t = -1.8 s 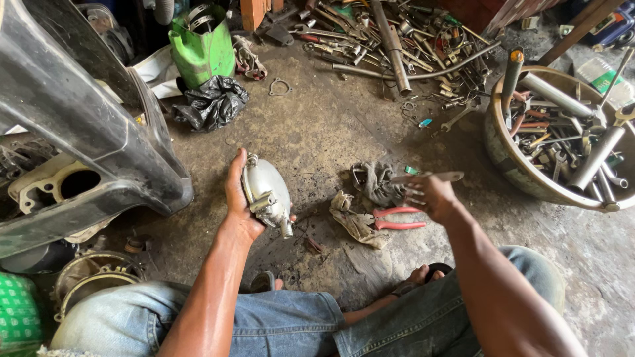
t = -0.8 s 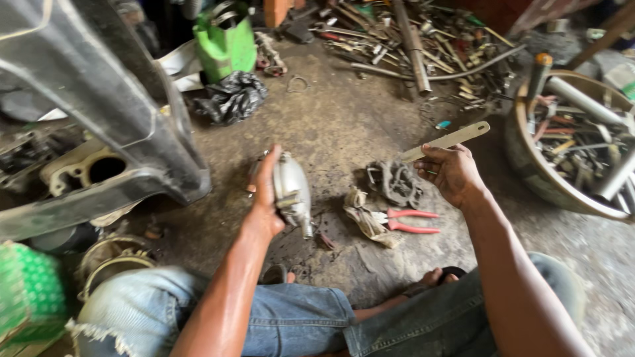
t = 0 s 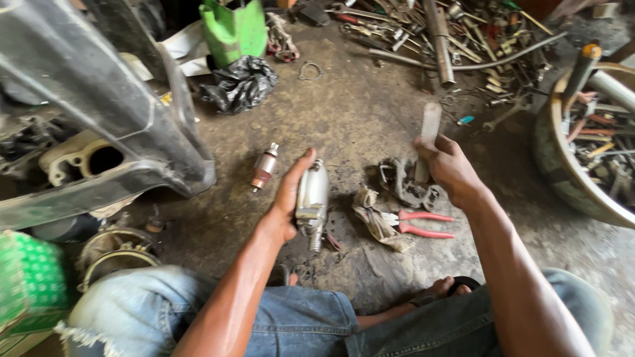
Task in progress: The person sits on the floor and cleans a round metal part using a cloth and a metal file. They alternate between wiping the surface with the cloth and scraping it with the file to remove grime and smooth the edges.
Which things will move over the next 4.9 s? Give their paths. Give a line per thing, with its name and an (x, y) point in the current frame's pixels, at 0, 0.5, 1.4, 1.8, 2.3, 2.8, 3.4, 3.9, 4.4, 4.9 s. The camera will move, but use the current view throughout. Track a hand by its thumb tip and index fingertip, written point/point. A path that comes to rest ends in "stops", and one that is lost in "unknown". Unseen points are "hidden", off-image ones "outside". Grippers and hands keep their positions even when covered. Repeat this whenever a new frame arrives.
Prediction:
round silver metal cover: (313, 201) (315, 199) (316, 197) (316, 198) (316, 203) (323, 212) (326, 206) (323, 203) (322, 205) (323, 211)
flat metal file: (428, 141) (446, 155) (446, 184) (451, 160) (397, 158) (362, 155) (359, 149) (389, 153) (367, 168) (339, 171)
left hand: (311, 153)/(322, 172) (313, 155)/(329, 174) (314, 156)/(330, 173) (315, 153)/(324, 176) (317, 157)/(330, 176) (330, 163)/(341, 185) (324, 163)/(333, 180) (323, 161)/(332, 182) (324, 158)/(334, 180) (320, 164)/(330, 177)
right hand: (420, 144)/(414, 147) (432, 168)/(426, 171) (433, 205)/(450, 203) (454, 137)/(447, 154) (385, 159)/(372, 157) (333, 194)/(340, 192) (335, 192)/(335, 193) (356, 180)/(352, 174) (339, 196)/(340, 192) (331, 201)/(330, 195)

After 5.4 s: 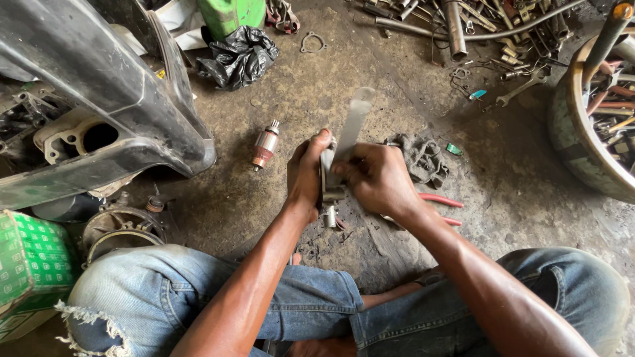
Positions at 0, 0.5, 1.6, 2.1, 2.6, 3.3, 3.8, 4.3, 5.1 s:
round silver metal cover: (330, 181) (322, 177) (328, 186) (331, 192) (327, 188) (337, 190) stops
flat metal file: (351, 129) (339, 140) (343, 179) (347, 170) (358, 182) (383, 145) (393, 128) (378, 142) (379, 135)
left hand: (323, 136)/(331, 149) (312, 131)/(321, 137) (325, 141)/(335, 162) (333, 147)/(340, 168) (330, 140)/(338, 160) (330, 146)/(340, 170) (327, 145)/(339, 169) (331, 147)/(344, 166) (332, 148)/(347, 174)
right hand: (340, 170)/(337, 166) (341, 172)/(335, 171) (343, 189)/(332, 186) (343, 185)/(337, 185) (358, 183)/(337, 182) (354, 156)/(354, 150) (359, 151)/(355, 143) (352, 157)/(350, 153) (359, 147)/(353, 143)

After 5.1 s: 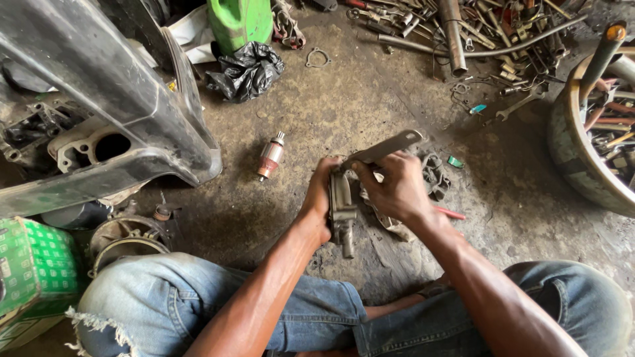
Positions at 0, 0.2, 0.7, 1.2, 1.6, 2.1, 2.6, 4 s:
flat metal file: (382, 150) (405, 145) (395, 151) (388, 158) (400, 157) (379, 157) (393, 159) (372, 199)
left hand: (336, 162)/(350, 187) (336, 161)/(353, 181) (335, 161)/(351, 179) (344, 166)/(348, 183) (338, 162)/(349, 182) (340, 162)/(351, 180) (335, 162)/(351, 179) (322, 159)/(339, 178)
right hand: (362, 161)/(357, 157) (366, 158)/(362, 151) (360, 164)/(356, 158) (361, 167)/(358, 163) (361, 169)/(360, 163) (359, 170)/(355, 166) (367, 169)/(360, 166) (352, 187)/(351, 182)

